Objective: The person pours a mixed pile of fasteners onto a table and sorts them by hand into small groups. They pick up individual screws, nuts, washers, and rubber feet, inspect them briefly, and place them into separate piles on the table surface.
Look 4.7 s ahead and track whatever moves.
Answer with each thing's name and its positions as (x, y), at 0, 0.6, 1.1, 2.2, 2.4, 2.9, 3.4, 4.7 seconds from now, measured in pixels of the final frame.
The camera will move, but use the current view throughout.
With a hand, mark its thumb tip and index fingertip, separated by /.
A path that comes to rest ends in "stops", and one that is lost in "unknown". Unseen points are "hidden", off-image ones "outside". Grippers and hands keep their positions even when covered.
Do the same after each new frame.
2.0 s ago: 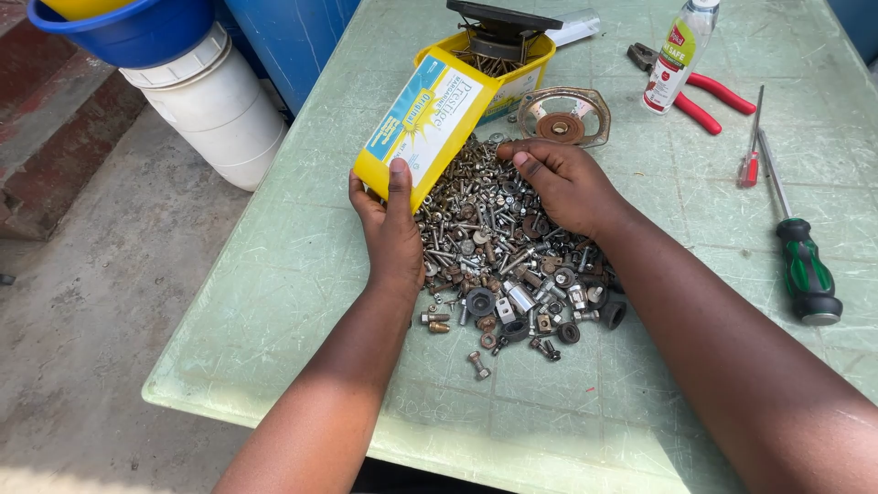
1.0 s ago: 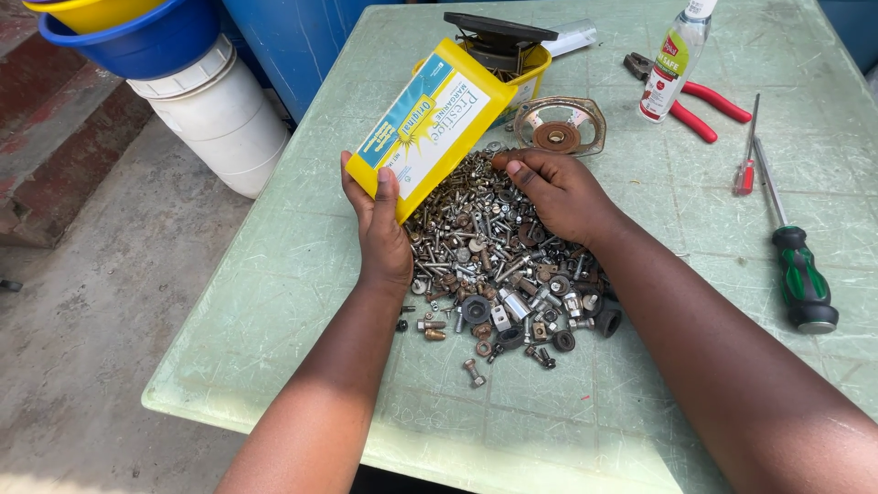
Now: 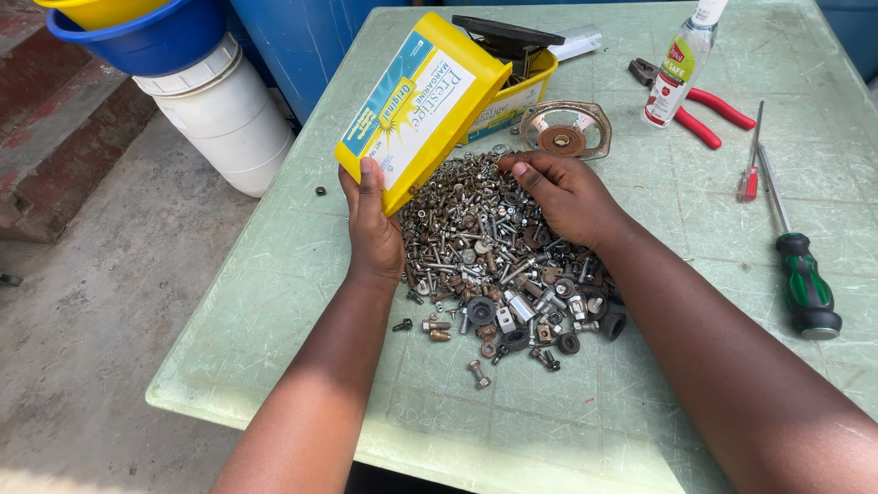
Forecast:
empty yellow margarine tub: (423, 113) (490, 109) (505, 114) (729, 159) (742, 170) (627, 101) (394, 106) (372, 112)
pile of mixed fasteners: (494, 252) (494, 252) (494, 252) (508, 254) (516, 255) (511, 261) (478, 272) (508, 262)
left hand: (365, 164)/(354, 141) (286, 136)/(305, 135) (357, 198)/(371, 171) (431, 209)/(443, 184) (432, 211)/(443, 186) (463, 218)/(461, 190) (349, 168)/(312, 140) (537, 241)/(543, 217)
right hand: (522, 164)/(500, 159) (498, 128)/(501, 126) (524, 148)/(520, 127) (781, 146)/(782, 154) (796, 156)/(794, 157) (686, 103)/(679, 98) (437, 120)/(454, 101) (573, 263)/(562, 232)

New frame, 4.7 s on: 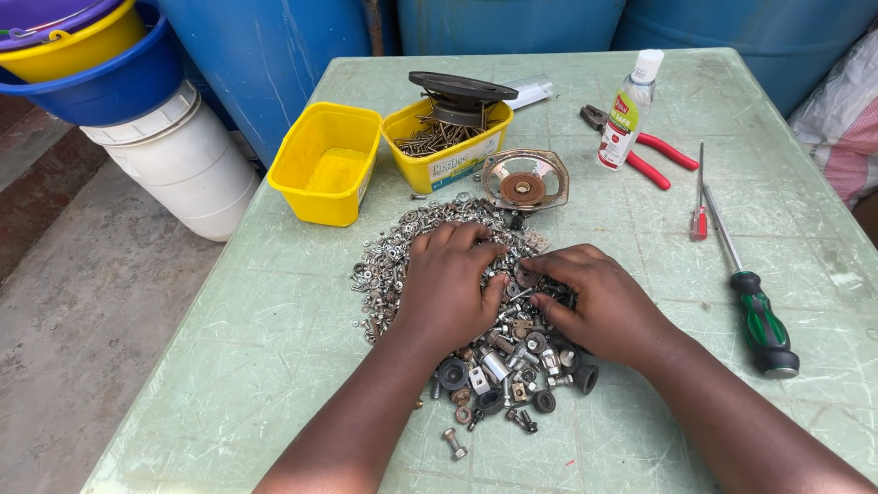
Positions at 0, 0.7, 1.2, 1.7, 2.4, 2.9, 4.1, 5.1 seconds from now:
left hand: (500, 277)/(504, 252) (498, 287)/(505, 265) (470, 266)/(475, 243) (463, 264)/(471, 244) (456, 258)/(470, 251) (455, 257)/(471, 251) (474, 259)/(486, 255) (474, 257)/(478, 244)
right hand: (536, 296)/(524, 266) (542, 281)/(537, 266) (547, 279)/(543, 273) (485, 279)/(488, 262) (481, 291)/(486, 273) (487, 298)/(482, 272) (611, 237)/(611, 230) (581, 339)/(563, 296)

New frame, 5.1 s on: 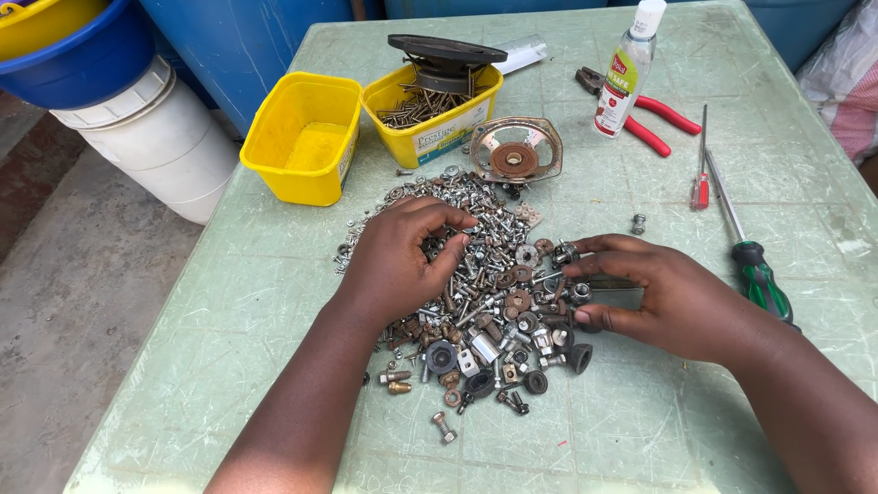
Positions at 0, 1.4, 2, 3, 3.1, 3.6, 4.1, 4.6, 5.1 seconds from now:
dark bolt with washer: hidden (616, 250) (623, 218) (647, 185) stops
left hand: (467, 238)/(471, 224) (492, 264)/(503, 251) (494, 262)/(502, 250) (497, 266)/(504, 249) (514, 286)/(521, 274) (493, 275)/(520, 268) (510, 292)/(522, 278) (533, 288)/(527, 283) (523, 294)/(520, 278)
right hand: (581, 319)/(562, 275) (611, 262)/(620, 246) (623, 227)/(610, 215) (604, 205)/(598, 183) (561, 272)/(551, 257) (521, 347)/(514, 296) (551, 298)/(529, 267) (548, 297)/(540, 264) (645, 192)/(646, 193)

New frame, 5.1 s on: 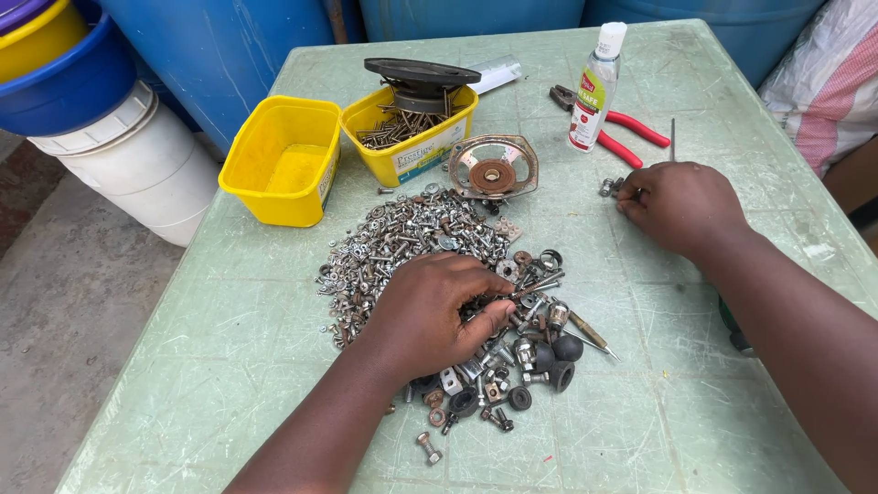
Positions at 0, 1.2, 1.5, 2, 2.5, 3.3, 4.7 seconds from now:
long rusty bolt: hidden hidden hidden (527, 341) (518, 334) (525, 306) (654, 207)
left hand: (511, 307)/(508, 292) (485, 274)/(492, 270) (484, 276)/(492, 270) (491, 291)/(495, 276) (490, 291)/(492, 277) (508, 292)/(504, 300) (493, 287)/(494, 279)
right hand: (626, 203)/(628, 203) (536, 340)/(538, 295) (534, 356)/(519, 313) (560, 337)/(538, 315) (535, 344)/(548, 333) (544, 338)/(537, 313) (545, 293)/(547, 289)

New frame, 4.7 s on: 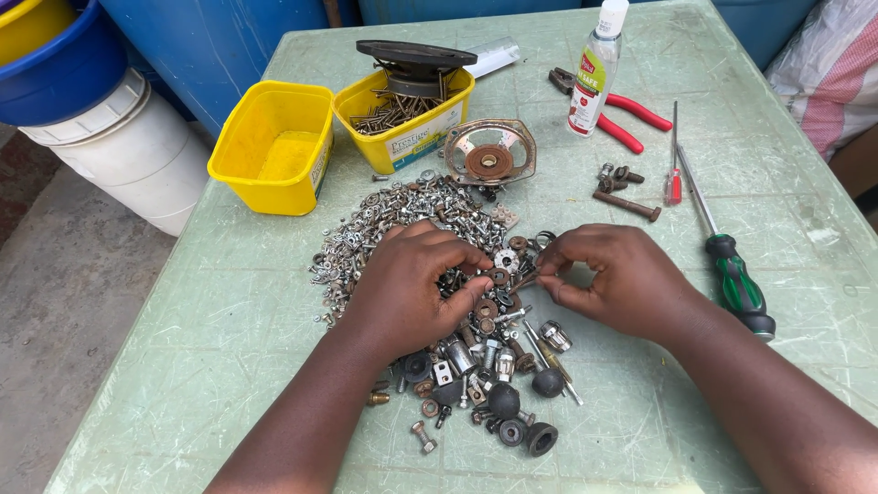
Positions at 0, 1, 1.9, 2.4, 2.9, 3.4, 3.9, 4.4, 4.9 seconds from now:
left hand: (486, 276)/(487, 268) (481, 279)/(486, 256) (467, 257)/(476, 249) (485, 276)/(491, 264) (482, 273)/(486, 259) (464, 256)/(472, 251) (463, 263)/(476, 256) (466, 264)/(477, 253) (484, 278)/(492, 273)
right hand: (540, 282)/(543, 278) (609, 228)/(589, 188) (544, 295)/(522, 266) (559, 287)/(544, 285) (548, 256)/(515, 229) (535, 267)/(524, 260) (506, 293)/(509, 283) (460, 364)/(468, 343) (484, 372)/(486, 347)

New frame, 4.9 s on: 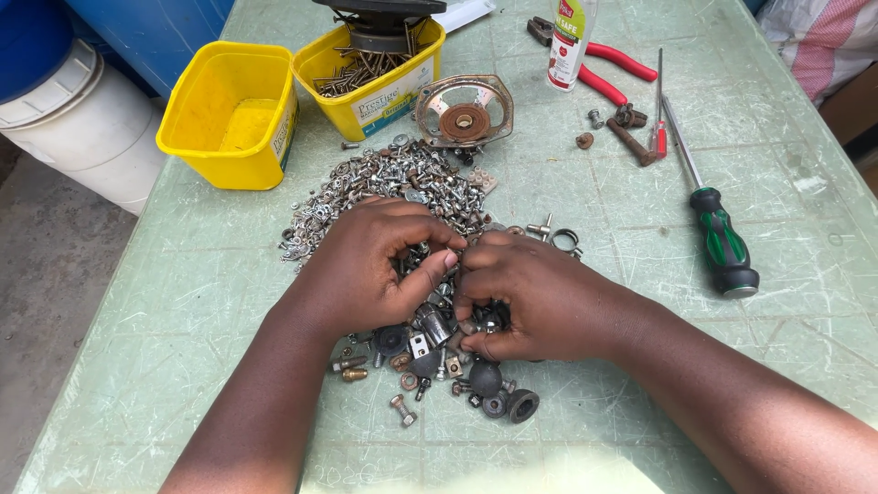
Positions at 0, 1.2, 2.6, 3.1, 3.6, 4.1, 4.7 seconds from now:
small rusty screw: hidden hidden hidden hidden (486, 295) (586, 149) (585, 136)
left hand: (456, 248)/(465, 243) (469, 252)/(481, 229) (427, 220)/(440, 199) (430, 223)/(444, 204) (446, 253)/(470, 234) (456, 253)/(473, 236) (420, 206)/(423, 191)
right hand: (462, 345)/(463, 319) (596, 161)/(601, 151) (480, 320)/(459, 283) (474, 314)/(449, 270) (479, 318)/(476, 290) (573, 168)/(584, 146) (585, 138)/(604, 116)

